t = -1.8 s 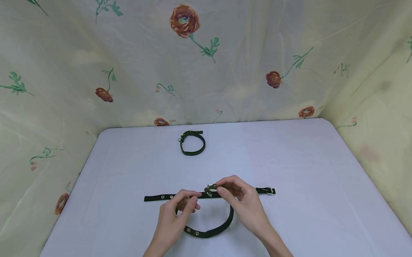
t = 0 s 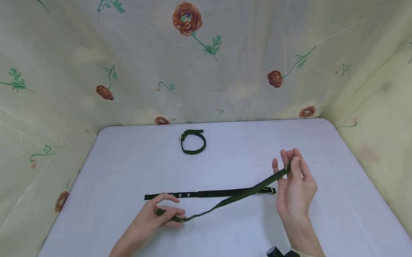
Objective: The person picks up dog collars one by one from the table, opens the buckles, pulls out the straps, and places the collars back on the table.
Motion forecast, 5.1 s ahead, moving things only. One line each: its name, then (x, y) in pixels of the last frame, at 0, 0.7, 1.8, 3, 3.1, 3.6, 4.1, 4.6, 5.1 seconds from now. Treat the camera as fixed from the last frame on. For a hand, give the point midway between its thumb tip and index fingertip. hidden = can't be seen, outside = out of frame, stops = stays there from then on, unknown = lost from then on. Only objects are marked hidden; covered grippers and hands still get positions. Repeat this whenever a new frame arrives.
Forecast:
green dog collar: (229, 201) (216, 181) (210, 183) stops
green dog collar: (193, 142) (193, 142) (193, 142) (193, 142) (193, 142) (193, 142) (195, 148) (193, 169) (190, 192)
left hand: (188, 199) (167, 173) (165, 176) (180, 149) (182, 147) (187, 140) (190, 145) (188, 167) (185, 182)
right hand: (296, 150) (270, 165) (264, 171) (230, 147) (224, 142) (209, 138) (211, 144) (211, 163) (209, 182)

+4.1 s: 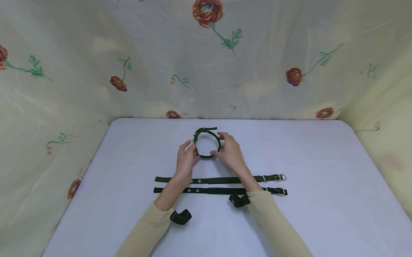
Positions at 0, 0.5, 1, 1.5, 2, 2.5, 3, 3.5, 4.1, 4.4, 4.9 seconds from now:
green dog collar: (207, 144) (205, 166) (203, 189) (210, 203) (211, 202) (218, 205) (222, 203) (223, 203) (218, 206) (221, 207) (221, 209)
left hand: (201, 141) (199, 163) (196, 179) (207, 188) (208, 187) (218, 192) (217, 191) (216, 191) (219, 193) (213, 191) (214, 191)
right hand: (222, 141) (222, 161) (221, 180) (227, 194) (228, 192) (221, 194) (225, 190) (225, 189) (220, 194) (222, 191) (225, 195)

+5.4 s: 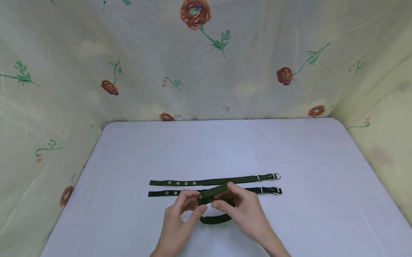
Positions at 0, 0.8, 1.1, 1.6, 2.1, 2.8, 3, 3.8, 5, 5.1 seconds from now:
green dog collar: (214, 206) (209, 204) (209, 204) (210, 204) (208, 209) (211, 217) (212, 218) (213, 216) (219, 212) (219, 211)
right hand: (220, 194) (215, 193) (217, 190) (216, 192) (216, 195) (217, 202) (219, 202) (216, 197) (224, 190) (225, 188)

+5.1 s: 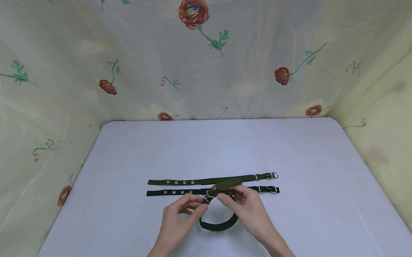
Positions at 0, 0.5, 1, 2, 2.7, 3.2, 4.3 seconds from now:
green dog collar: (218, 210) (219, 210) (218, 210) (217, 214) (215, 219) (216, 229) (213, 218)
left hand: (214, 197) (214, 197) (214, 192) (214, 188) (213, 187) (211, 188) (179, 170)
right hand: (223, 187) (227, 184) (224, 185) (224, 183) (222, 182) (226, 179) (259, 168)

